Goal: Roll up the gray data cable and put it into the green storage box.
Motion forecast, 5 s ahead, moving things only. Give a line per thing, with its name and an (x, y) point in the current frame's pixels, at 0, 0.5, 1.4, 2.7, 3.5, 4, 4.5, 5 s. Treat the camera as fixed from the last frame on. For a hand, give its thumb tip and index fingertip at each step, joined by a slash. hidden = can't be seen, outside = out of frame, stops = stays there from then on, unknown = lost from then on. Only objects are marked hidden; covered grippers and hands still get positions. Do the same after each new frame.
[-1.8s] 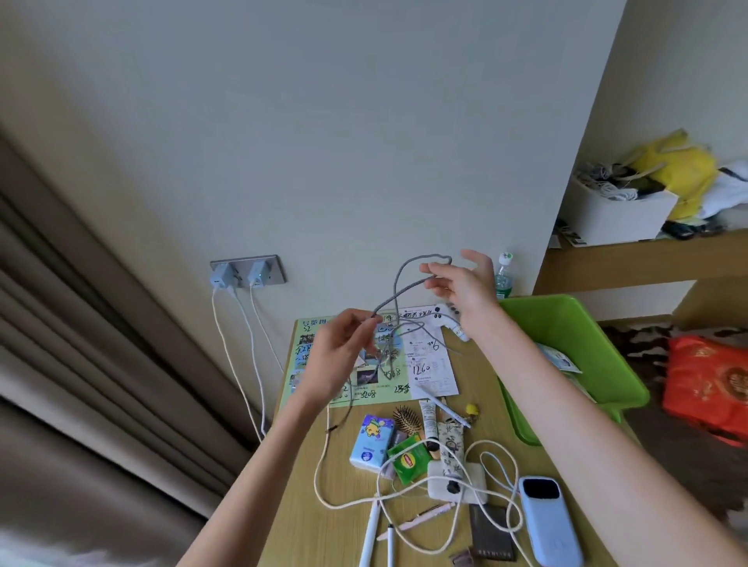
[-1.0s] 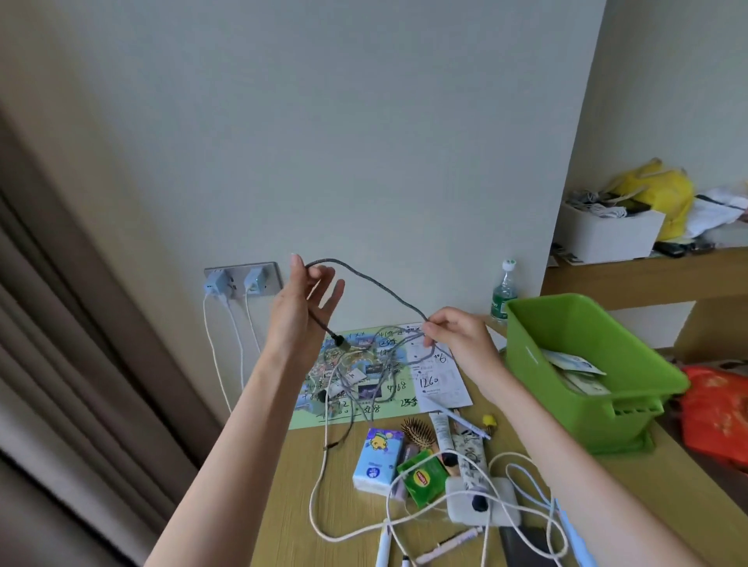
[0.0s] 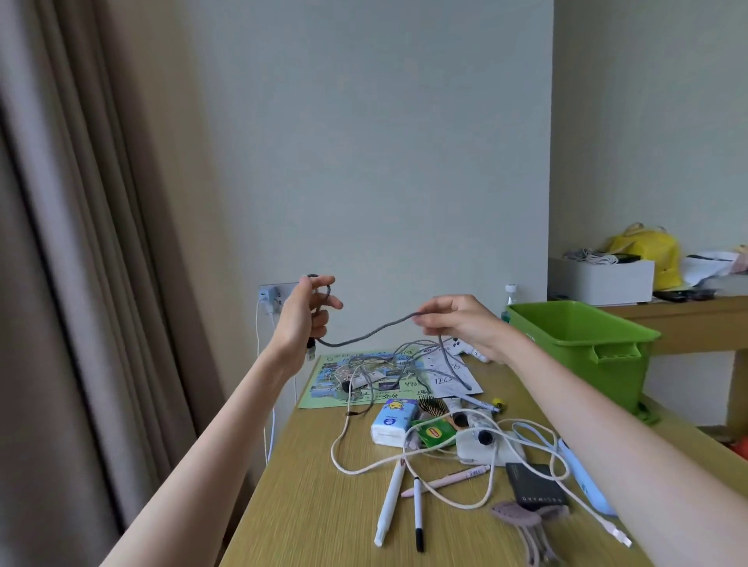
gray braided data cable: (368, 333) (399, 329) (410, 331) (410, 358) (401, 333) (371, 336) (420, 357) (399, 338)
left hand: (306, 277)/(333, 283) (411, 311)/(407, 319) (418, 315)/(429, 323) (426, 347)/(417, 362) (404, 316)/(412, 327) (362, 314)/(370, 326) (441, 346)/(433, 359) (401, 317)/(418, 323)
right hand: (416, 324)/(413, 319) (404, 290)/(405, 290) (420, 331)/(427, 349) (420, 337)/(431, 332) (412, 336)/(427, 358) (442, 343)/(440, 350) (427, 332)/(423, 335) (432, 323)/(433, 344)

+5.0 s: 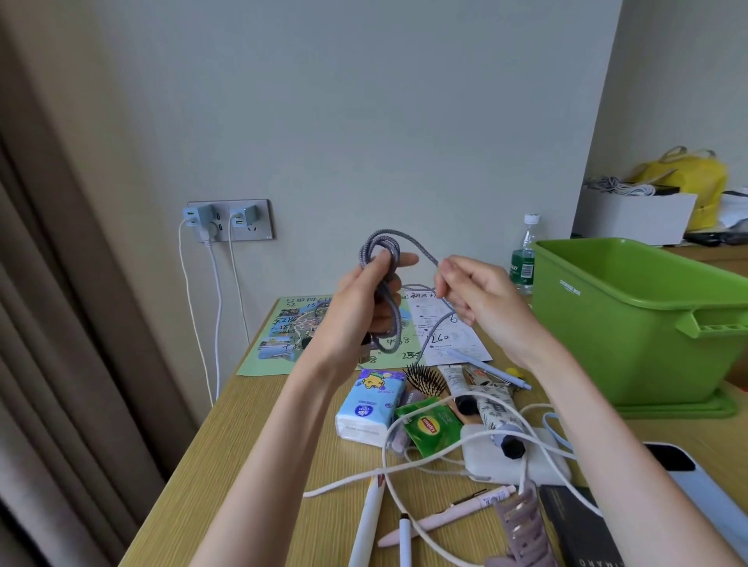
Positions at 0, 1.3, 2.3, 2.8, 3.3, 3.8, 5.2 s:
gray braided data cable: (383, 286) (389, 305) (442, 328) (389, 271) (395, 266) (325, 262) (388, 271)
left hand: (388, 251)/(418, 262) (409, 270)/(400, 299) (464, 318)/(462, 345) (384, 254)/(414, 266) (401, 248)/(424, 269) (313, 236)/(331, 245) (385, 252)/(417, 260)
right hand: (440, 263)/(439, 298) (464, 295)/(452, 286) (459, 303)/(471, 305) (453, 268)/(445, 295) (415, 283)/(423, 315) (448, 298)/(450, 303) (457, 263)/(444, 288)

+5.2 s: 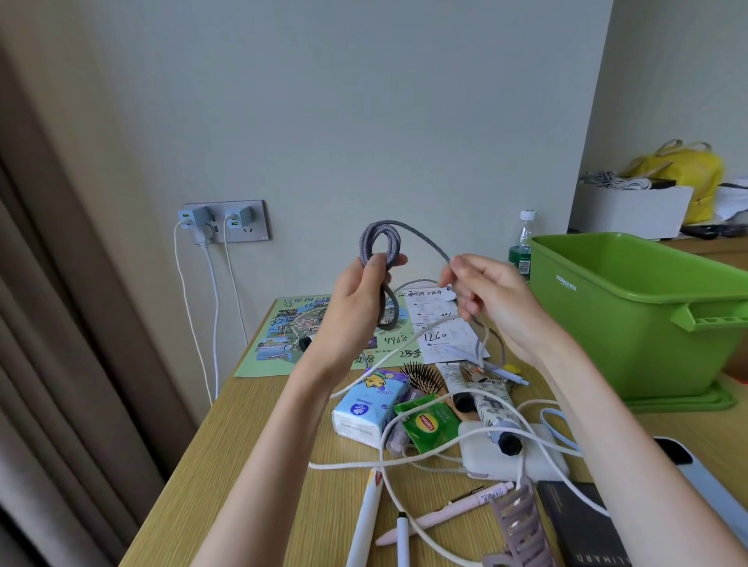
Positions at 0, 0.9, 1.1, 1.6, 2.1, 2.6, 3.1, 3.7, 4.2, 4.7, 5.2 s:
gray braided data cable: (382, 269) (326, 264) (329, 268) (429, 304) (391, 274) (400, 266) (321, 264) (421, 306) (383, 277) (393, 266) (330, 261)
left hand: (379, 250)/(411, 258) (316, 240)/(335, 249) (319, 245)/(340, 264) (424, 282)/(435, 314) (388, 251)/(418, 261) (400, 246)/(425, 261) (306, 236)/(332, 252) (447, 301)/(436, 314) (387, 253)/(409, 259) (399, 246)/(422, 256) (322, 238)/(340, 251)
right hand: (451, 260)/(439, 285) (442, 306)/(453, 312) (464, 280)/(462, 287) (450, 254)/(443, 268) (454, 256)/(446, 287) (410, 271)/(420, 328) (437, 300)/(445, 308) (425, 278)/(434, 276) (453, 253)/(445, 286) (406, 263)/(417, 304) (427, 309)/(439, 319)

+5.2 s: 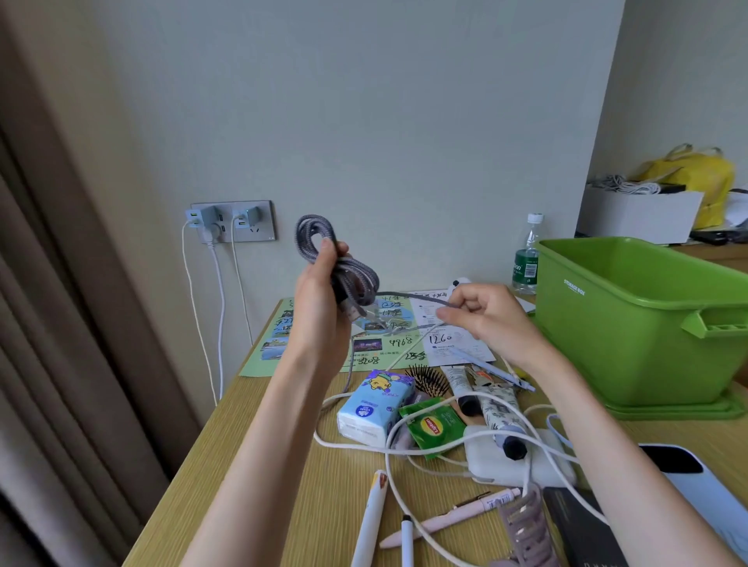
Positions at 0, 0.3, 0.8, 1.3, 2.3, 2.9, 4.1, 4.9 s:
gray braided data cable: (338, 262) (341, 271) (427, 308) (411, 282) (330, 275) (422, 310) (383, 276) (358, 285)
left hand: (330, 238)/(348, 252) (348, 252)/(357, 265) (446, 294)/(440, 319) (416, 259)/(436, 276) (324, 247)/(343, 259) (438, 295)/(442, 292) (382, 253)/(404, 264) (362, 259)/(374, 272)
right hand: (434, 312)/(445, 322) (450, 298)/(454, 298) (436, 266)/(442, 267) (434, 260)/(433, 306) (451, 313)/(467, 330) (443, 262)/(441, 278) (408, 280)/(407, 305) (433, 300)/(425, 319)

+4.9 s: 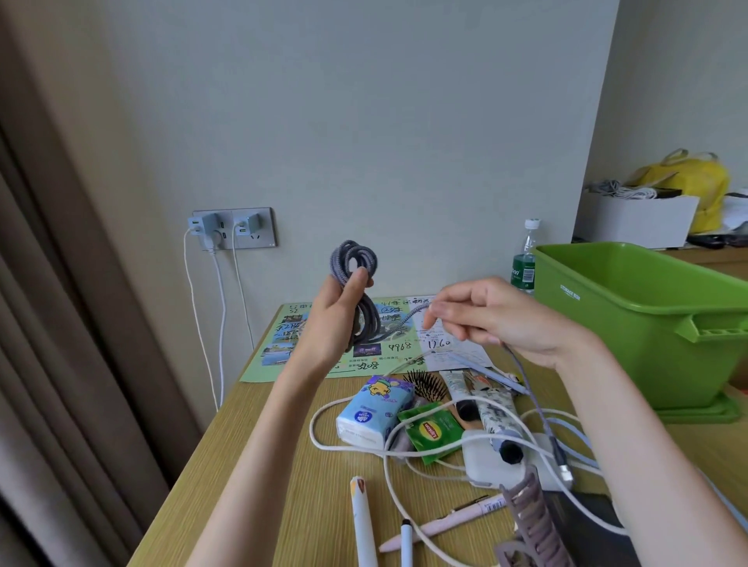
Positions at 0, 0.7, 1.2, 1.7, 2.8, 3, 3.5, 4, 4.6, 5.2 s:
gray braided data cable: (356, 292) (428, 346) (434, 323) (450, 336) (450, 343) (462, 341) (406, 284) (385, 282) (406, 274) (424, 284)
left hand: (361, 266)/(373, 279) (450, 352)/(439, 358) (442, 330)/(426, 337) (452, 352)/(451, 363) (457, 365)/(441, 344) (463, 351)/(461, 345) (414, 281)/(411, 273) (391, 272)/(386, 276) (417, 274)/(400, 270) (433, 286)/(418, 275)
right hand: (430, 307)/(422, 325) (427, 295)/(434, 288) (431, 304)/(431, 292) (454, 270)/(449, 293) (443, 280)/(452, 316) (457, 272)/(458, 298) (429, 308)/(416, 308) (422, 299)/(414, 289) (425, 290)/(429, 287) (433, 299)/(464, 286)

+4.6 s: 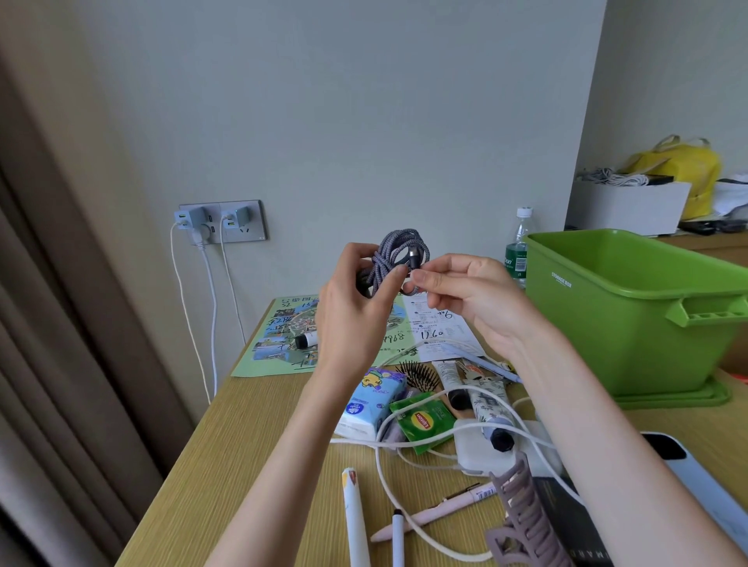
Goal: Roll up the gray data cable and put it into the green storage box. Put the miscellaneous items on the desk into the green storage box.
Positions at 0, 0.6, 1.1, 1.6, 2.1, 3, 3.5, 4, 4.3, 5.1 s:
gray braided data cable: (394, 263) (412, 273) (406, 270) (399, 274) (403, 290) (411, 248) (573, 186) (614, 226) (582, 267) (582, 280)
left hand: (405, 263)/(388, 259) (422, 274)/(406, 264) (428, 289)/(402, 257) (425, 284)/(393, 261) (424, 287)/(412, 277) (422, 203)/(432, 237) (585, 169)/(562, 175) (611, 212)/(608, 204) (568, 252)/(575, 247) (448, 352)/(454, 356)
right hand: (414, 279)/(418, 276) (422, 288)/(452, 274) (418, 276)/(439, 275) (422, 276)/(422, 267) (433, 289)/(421, 266) (463, 232)/(457, 225) (622, 145)/(603, 148) (643, 215)/(634, 212) (617, 252)/(599, 248) (548, 336)/(533, 336)

